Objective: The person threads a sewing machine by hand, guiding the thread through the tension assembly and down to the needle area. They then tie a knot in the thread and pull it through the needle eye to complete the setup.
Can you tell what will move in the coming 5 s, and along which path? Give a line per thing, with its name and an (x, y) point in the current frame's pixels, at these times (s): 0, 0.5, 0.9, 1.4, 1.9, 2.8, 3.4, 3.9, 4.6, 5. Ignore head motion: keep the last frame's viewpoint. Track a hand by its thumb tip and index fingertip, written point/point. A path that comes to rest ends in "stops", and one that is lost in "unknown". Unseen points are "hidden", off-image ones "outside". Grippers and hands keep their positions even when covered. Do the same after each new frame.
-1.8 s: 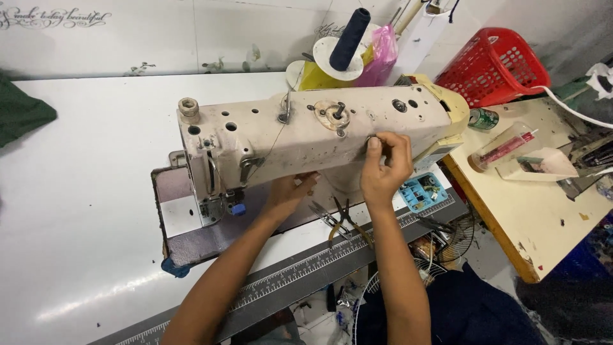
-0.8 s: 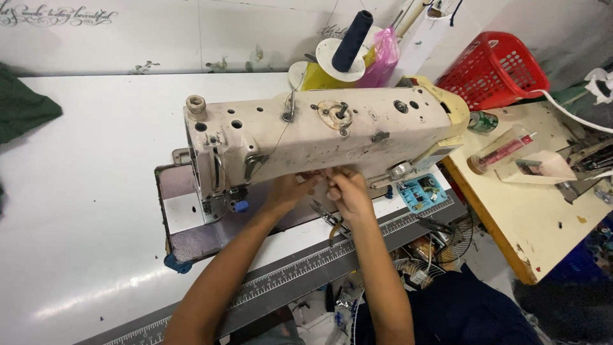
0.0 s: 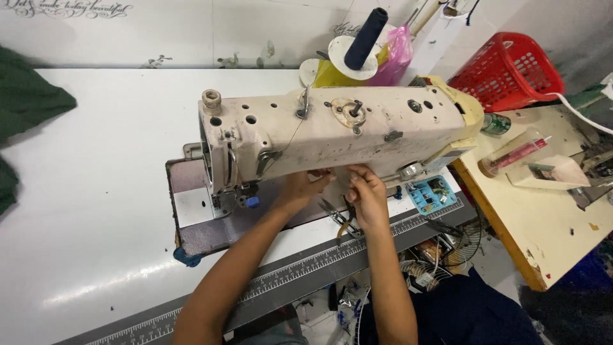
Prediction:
small dark metal machine part: (393, 136) (393, 136) (393, 135) (391, 135) (395, 139) (346, 175) hidden hidden hidden hidden
left hand: (331, 177)/(328, 168) (332, 188)/(321, 167) (334, 187)/(324, 183) (330, 177)/(308, 181) (355, 193)/(357, 174) (301, 201)/(295, 204) (331, 176)/(316, 182) (333, 171)/(322, 164) stops
right hand: (352, 176)/(349, 167) (398, 143)/(402, 127) (393, 137)/(402, 134) (403, 139)/(404, 135) (402, 139)/(406, 153) (348, 170)/(343, 178) (356, 172)/(354, 179) (349, 166)/(351, 176) (346, 165)/(342, 167) (346, 165)/(344, 165)

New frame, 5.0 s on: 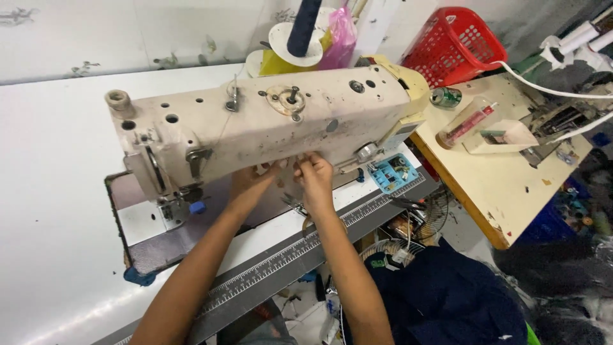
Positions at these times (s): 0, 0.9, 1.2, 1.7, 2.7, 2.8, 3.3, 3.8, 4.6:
left hand: (284, 161)/(276, 156) (284, 153)/(285, 166) (282, 154)/(284, 169) (232, 172)/(237, 186) (279, 150)/(284, 164) (279, 151)/(284, 164) (283, 151)/(289, 160) (283, 155)/(282, 174) (277, 163)/(275, 153)
right hand: (298, 156)/(296, 156) (284, 162)/(295, 152) (279, 165)/(274, 164) (281, 158)/(274, 163) (286, 161)/(280, 156) (285, 160)/(279, 156) (294, 159)/(289, 151) (290, 159)/(288, 150) (278, 165)/(282, 153)

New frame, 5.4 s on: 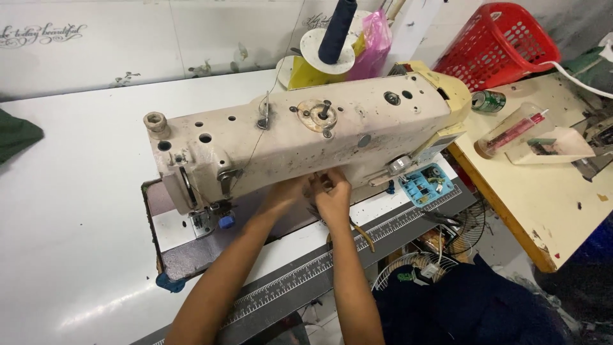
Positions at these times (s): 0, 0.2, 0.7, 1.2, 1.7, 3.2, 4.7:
left hand: (321, 161)/(300, 161) (320, 161)/(295, 163) (317, 156)/(303, 164) (315, 159)/(309, 157) (319, 150)/(309, 156) (319, 162)/(315, 162) (277, 230)/(284, 217)
right hand: (313, 180)/(316, 165) (314, 176)/(314, 170) (316, 174)/(317, 171) (318, 174)/(319, 167) (324, 171)/(326, 166) (328, 174)/(328, 162) (301, 197)/(303, 192)

